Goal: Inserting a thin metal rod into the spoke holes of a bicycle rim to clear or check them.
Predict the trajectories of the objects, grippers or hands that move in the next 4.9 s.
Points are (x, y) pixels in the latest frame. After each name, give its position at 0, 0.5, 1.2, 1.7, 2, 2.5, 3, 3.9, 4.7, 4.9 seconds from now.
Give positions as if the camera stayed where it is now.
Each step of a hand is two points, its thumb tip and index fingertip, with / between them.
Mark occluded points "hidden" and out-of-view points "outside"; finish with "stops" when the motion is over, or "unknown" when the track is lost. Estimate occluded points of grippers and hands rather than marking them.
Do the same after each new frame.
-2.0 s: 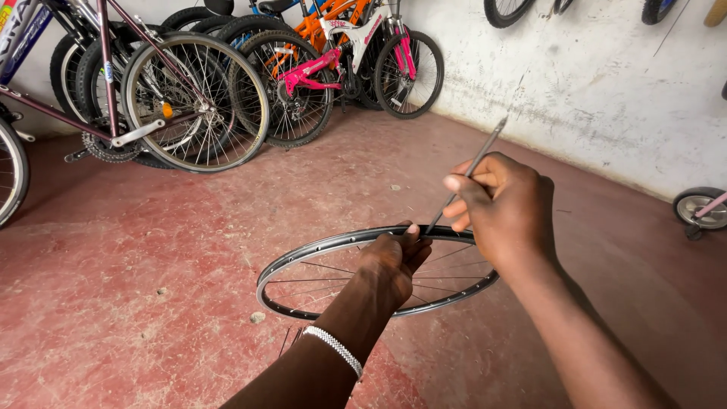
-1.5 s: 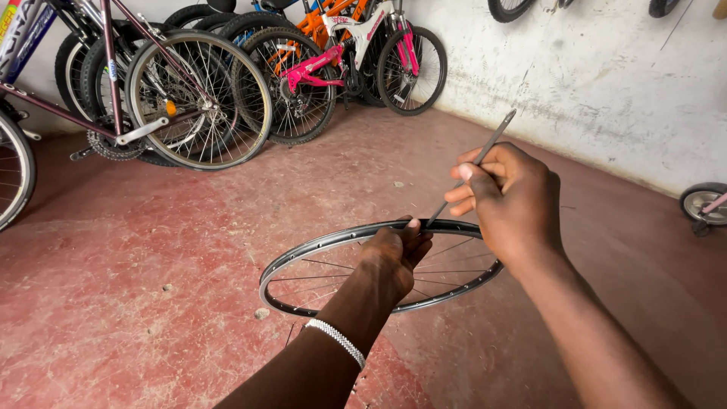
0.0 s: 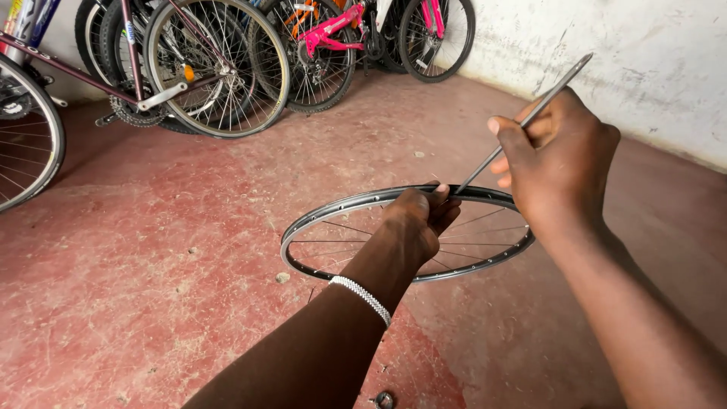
black and silver spoked bicycle rim: (410, 234) (411, 233) (406, 235) (409, 237) (408, 236) (393, 235) (398, 236) (390, 233) (377, 225) (366, 226)
thin metal rod: (524, 124) (516, 124) (513, 122) (527, 129) (529, 130) (500, 135) (513, 140) (519, 139) (525, 178) (529, 173)
left hand: (438, 191)/(440, 185) (440, 188)/(444, 185) (438, 191)/(441, 185) (439, 193)/(439, 189) (440, 190)/(435, 187) (434, 203)/(430, 200) (423, 189)/(420, 189) (424, 186)/(420, 185) (400, 174)/(398, 185) (377, 173)/(384, 201)
right hand: (497, 127)/(522, 136) (490, 134)/(515, 148) (489, 145)/(495, 145) (496, 149)/(501, 134) (498, 150)/(497, 139) (477, 157)/(489, 161) (480, 168)/(473, 154) (477, 151)/(490, 169) (511, 166)/(494, 186) (516, 162)/(495, 182)

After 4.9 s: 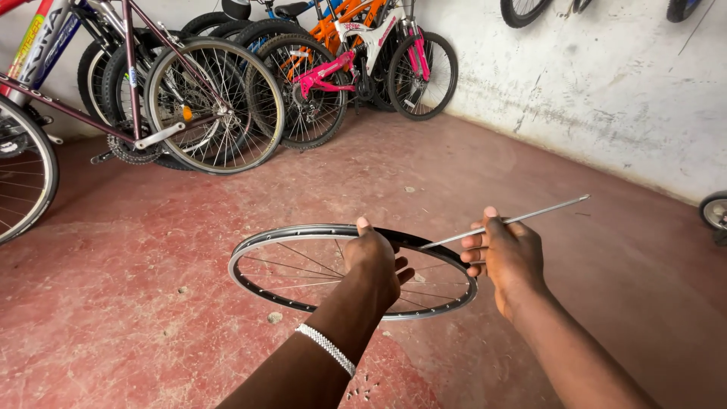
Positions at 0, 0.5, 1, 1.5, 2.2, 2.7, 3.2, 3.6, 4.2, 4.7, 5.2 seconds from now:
black and silver spoked bicycle rim: (353, 272) (366, 272) (404, 275) stops
thin metal rod: (505, 222) (515, 196) (502, 192) (499, 188) (482, 187) (479, 180) (476, 177) (472, 177) (476, 178) (479, 178) (487, 178)
left hand: (363, 220)/(372, 246) (384, 224)/(393, 237) (391, 225)/(404, 237) (402, 228)/(411, 241) (415, 229)/(422, 241) (414, 228)/(422, 239) (414, 226)/(423, 239) (411, 226)/(422, 238) stops
right hand: (493, 211)/(475, 229) (511, 186)/(482, 206) (487, 191)/(475, 208) (480, 195)/(479, 209) (454, 195)/(457, 193) (459, 197)/(470, 189) (462, 188)/(474, 187) (467, 182)/(466, 176) (464, 184)/(477, 186) (462, 185)/(468, 181) (475, 188)/(476, 180)

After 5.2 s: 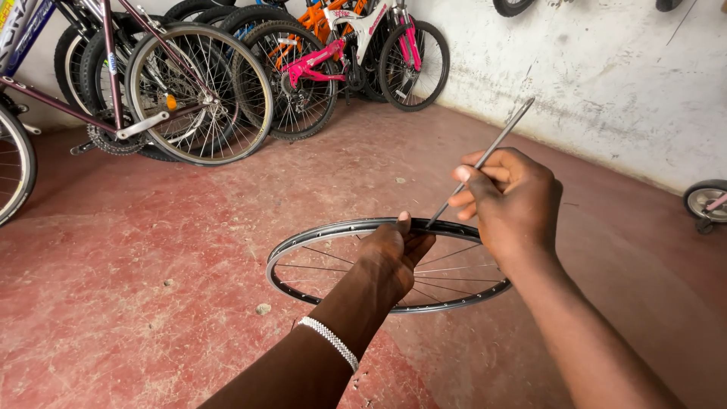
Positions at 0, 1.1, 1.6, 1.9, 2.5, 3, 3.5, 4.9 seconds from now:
black and silver spoked bicycle rim: (392, 266) (395, 265) (393, 266) (390, 265) (387, 265) (384, 262) (377, 259) (361, 258)
thin metal rod: (480, 162) (479, 164) (475, 166) (474, 169) (480, 169) (510, 168) (488, 177) (484, 187)
left hand: (400, 213)/(408, 226) (401, 213)/(408, 227) (400, 215)/(407, 228) (402, 215)/(408, 228) (402, 215)/(407, 226) (387, 209)/(390, 223) (370, 205)/(382, 228) (382, 212)/(388, 230)
right hand: (468, 173)/(469, 166) (459, 173)/(463, 169) (458, 183)/(456, 170) (451, 178)/(468, 186) (459, 183)/(464, 187) (489, 164)/(482, 182) (478, 172)/(466, 187) (475, 183)/(461, 200)

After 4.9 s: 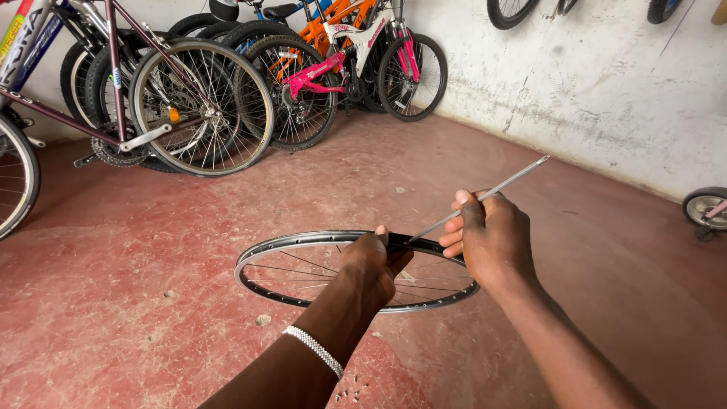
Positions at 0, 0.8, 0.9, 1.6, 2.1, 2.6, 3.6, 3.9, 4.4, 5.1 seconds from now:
thin metal rod: (477, 200) (486, 190) (487, 190) (466, 189) (453, 180) (470, 180) (466, 180) (457, 184) (462, 182) (466, 188)
left hand: (380, 225)/(385, 242) (391, 224)/(396, 243) (390, 225)/(396, 242) (393, 224)/(398, 242) (393, 225)/(400, 242) (393, 224)/(400, 242) (391, 226)/(396, 240) (392, 226)/(398, 241) (392, 226)/(398, 240) (384, 223)/(394, 234)
right hand: (468, 196)/(456, 213) (474, 187)/(465, 206) (477, 186)/(464, 207) (443, 192)/(449, 197) (438, 199)/(441, 200) (453, 196)/(453, 185) (450, 187)/(448, 177) (440, 190)/(454, 197) (448, 191)/(460, 196) (449, 191)/(459, 185)

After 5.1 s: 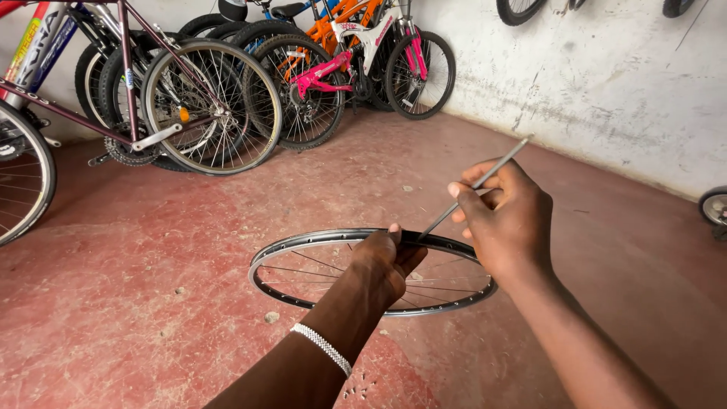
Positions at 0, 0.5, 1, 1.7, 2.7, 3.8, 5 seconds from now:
black and silver spoked bicycle rim: (374, 272) (373, 274) (374, 278) (375, 279) (372, 271) (373, 269) (379, 285)
thin metal rod: (474, 187) (469, 188) (465, 188) (467, 188) (469, 186) (462, 191) (450, 195)
left hand: (391, 223)/(400, 234) (393, 226)/(398, 239) (392, 234)/(403, 237) (392, 234)/(403, 239) (386, 226)/(398, 232) (384, 226)/(393, 239) (406, 242)/(415, 251)
right hand: (456, 191)/(466, 185) (456, 186)/(468, 189) (450, 189)/(470, 201) (451, 188)/(476, 194) (452, 197)/(461, 198) (438, 206)/(449, 206) (430, 216)/(451, 226)

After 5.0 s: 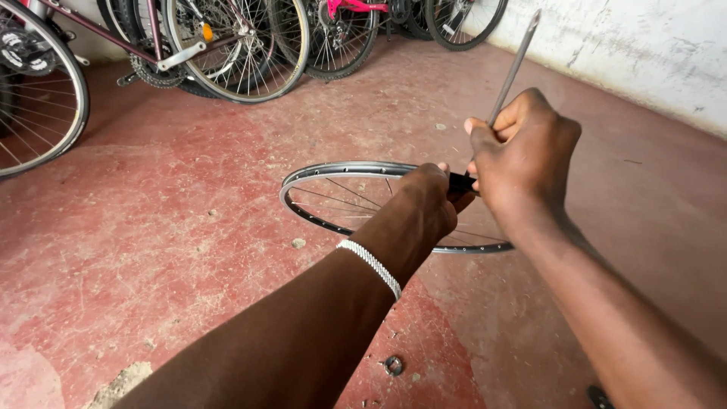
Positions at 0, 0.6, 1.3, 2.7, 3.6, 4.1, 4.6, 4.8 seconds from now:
black and silver spoked bicycle rim: (403, 208) (400, 197) (374, 190) (381, 194) (390, 194) stops
thin metal rod: (501, 99) (516, 94) (529, 116) (539, 102) (524, 90) (519, 92) (533, 89) (529, 90)
left hand: (436, 164)/(445, 174) (428, 157)/(439, 163) (363, 136)/(360, 159) (427, 165)/(425, 168) (433, 159)/(429, 157) stops
right hand: (473, 127)/(497, 136) (484, 111)/(507, 128) (518, 115)/(514, 118) (522, 105)/(513, 109) (499, 98)/(508, 109) (502, 104)/(506, 104) (516, 102)/(519, 93) (511, 99)/(528, 108)

